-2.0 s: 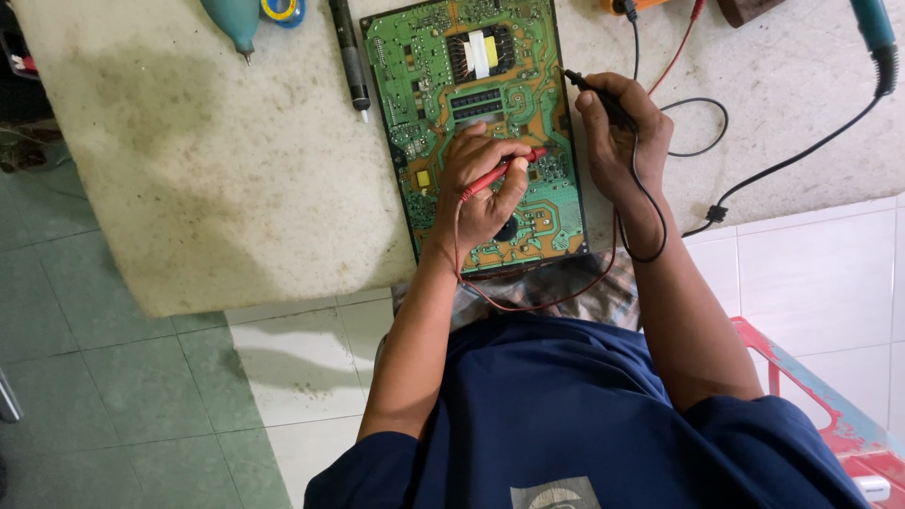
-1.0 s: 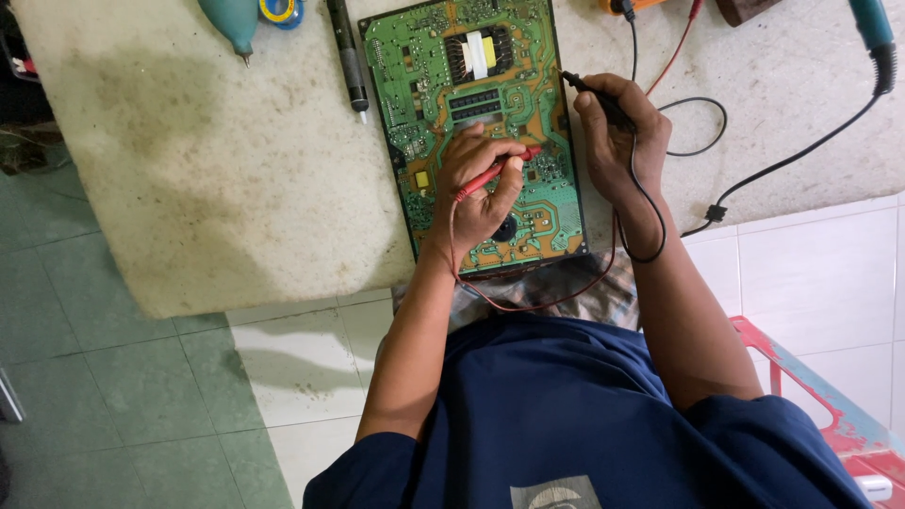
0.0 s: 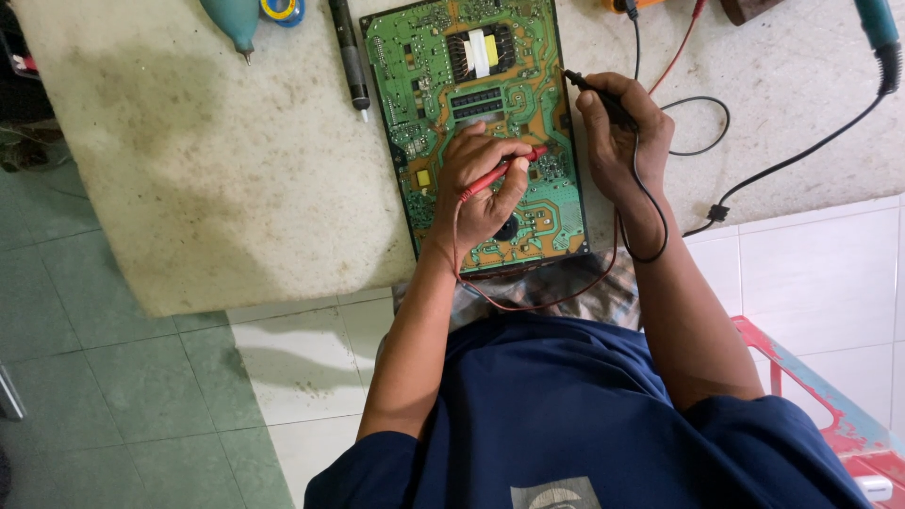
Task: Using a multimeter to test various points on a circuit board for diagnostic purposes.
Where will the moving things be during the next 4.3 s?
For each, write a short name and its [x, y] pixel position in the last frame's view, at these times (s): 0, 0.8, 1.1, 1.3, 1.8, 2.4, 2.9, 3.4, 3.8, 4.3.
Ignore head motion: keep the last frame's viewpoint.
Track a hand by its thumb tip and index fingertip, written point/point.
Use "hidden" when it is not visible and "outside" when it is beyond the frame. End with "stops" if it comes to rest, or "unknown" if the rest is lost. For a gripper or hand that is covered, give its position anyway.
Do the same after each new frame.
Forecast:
red multimeter probe: [502, 170] [501, 170] [505, 172] [507, 175] [498, 189] stops
left hand: [523, 163]/[529, 156] [521, 161]/[528, 156] [528, 166]/[534, 158] [532, 170]/[538, 164] [528, 182]/[527, 184] stops

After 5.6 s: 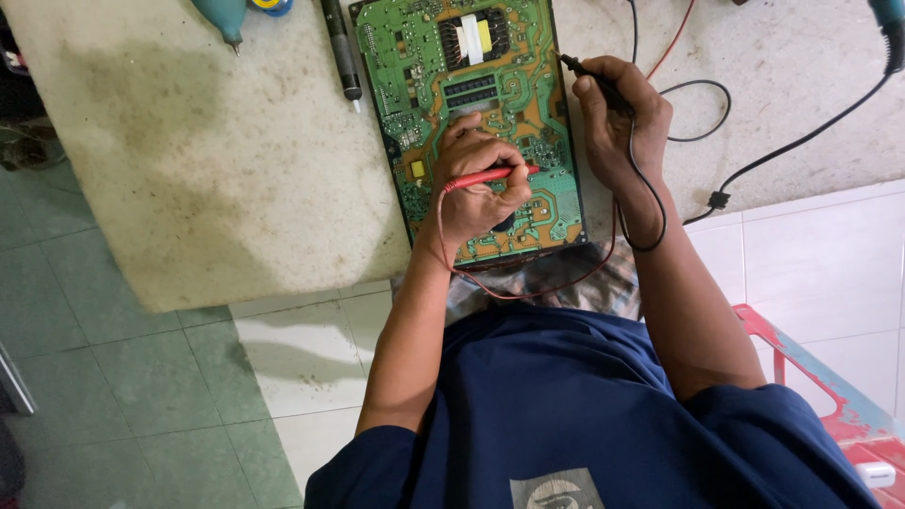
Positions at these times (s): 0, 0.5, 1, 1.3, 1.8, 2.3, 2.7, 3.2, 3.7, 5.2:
red multimeter probe: [492, 175] [492, 175] [483, 175] [486, 175] [488, 174] [488, 175] [486, 174] [467, 203] [470, 214] [390, 211]
left hand: [524, 168]/[518, 174] [524, 167]/[518, 175] [517, 165]/[512, 173] [521, 167]/[513, 176] [520, 167]/[513, 175] [521, 166]/[513, 174] [520, 166]/[513, 174] [507, 184]/[498, 181] [506, 195]/[499, 190] [418, 180]/[415, 176]

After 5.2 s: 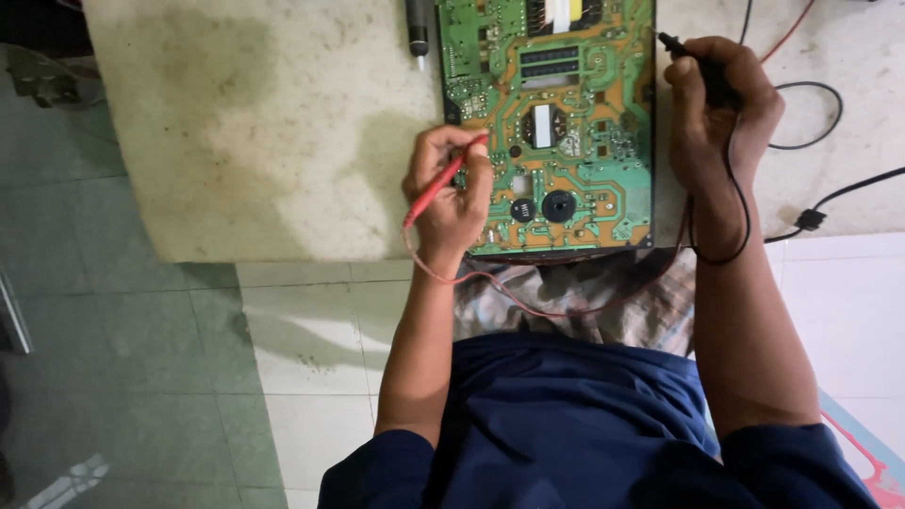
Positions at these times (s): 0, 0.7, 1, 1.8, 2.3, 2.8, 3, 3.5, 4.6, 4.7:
red multimeter probe: [444, 178] [457, 192] stops
left hand: [482, 147]/[479, 142] [498, 175]/[489, 176] stops

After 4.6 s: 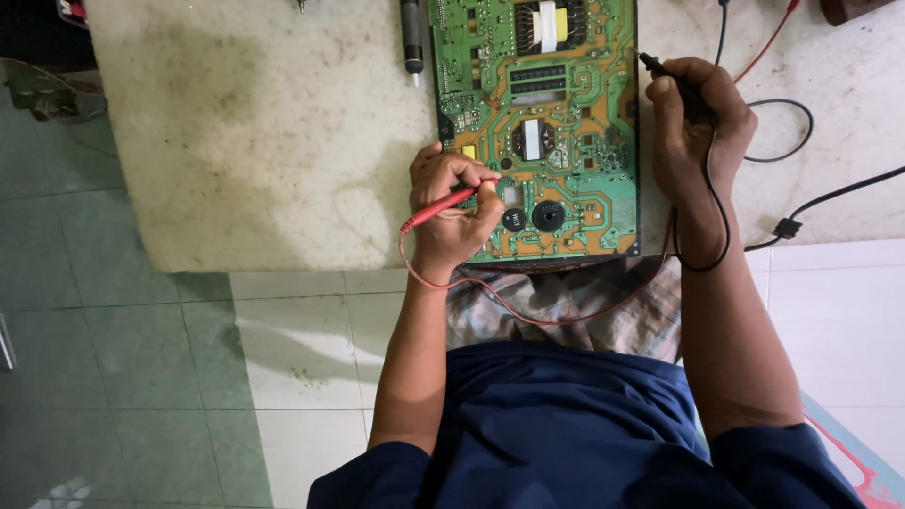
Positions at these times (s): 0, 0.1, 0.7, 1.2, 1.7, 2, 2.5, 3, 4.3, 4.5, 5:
red multimeter probe: [447, 204] [446, 203] [442, 205] [442, 201] [442, 201] [442, 201] [421, 196] [392, 79] [414, 84] stops
black multimeter probe: [680, 86] [680, 86] [679, 85] [683, 85] [684, 85] [684, 86] [702, 106] [704, 72] [732, 37] stops
left hand: [486, 185]/[480, 188] [486, 185]/[479, 189] [485, 189]/[477, 192] [487, 184]/[478, 191] [488, 185]/[476, 190] [488, 184]/[476, 190] [463, 167]/[445, 169] [422, 44]/[415, 34] [458, 56]/[453, 55] stops
right hand: [665, 81]/[664, 71] [666, 80]/[665, 70] [666, 80]/[665, 71] [666, 79]/[665, 70] [667, 80]/[664, 71] [668, 79]/[667, 68] [676, 79]/[694, 84] [687, 68]/[692, 47] [698, 24]/[700, 20] stops

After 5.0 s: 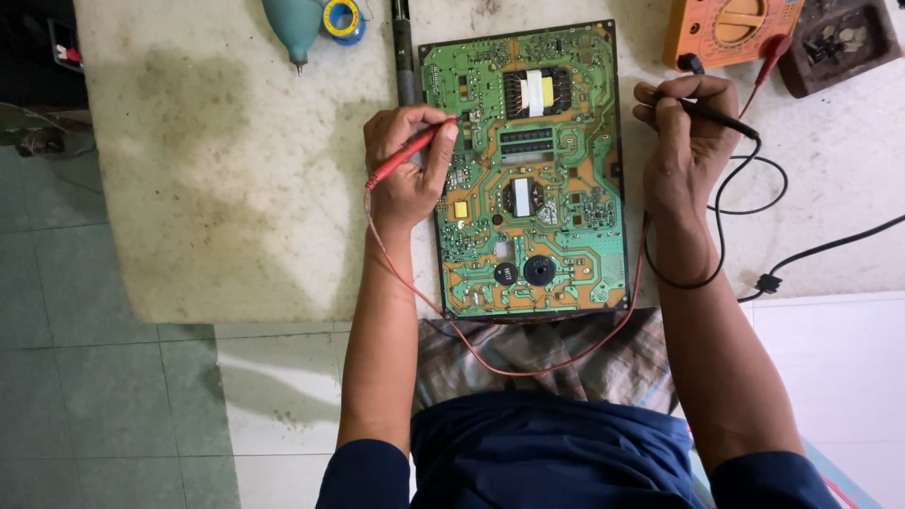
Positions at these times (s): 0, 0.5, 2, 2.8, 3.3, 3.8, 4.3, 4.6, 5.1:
red multimeter probe: [409, 150] [476, 137] [476, 162] [471, 154] [427, 130] [491, 166] [503, 170] stops
black multimeter probe: [711, 116] [674, 123] [638, 136] [631, 140] [670, 113] [637, 133] stops
left hand: [452, 127]/[447, 124] [526, 121]/[522, 106] [515, 156]/[515, 142] [510, 142]/[514, 126] [444, 98]/[441, 88] [531, 157]/[532, 144] [538, 169]/[540, 148] stops
right hand: [672, 101]/[672, 95] [644, 117]/[652, 110] [607, 137]/[616, 131] [593, 140]/[605, 127] [651, 104]/[654, 100] [607, 135]/[611, 128] stops

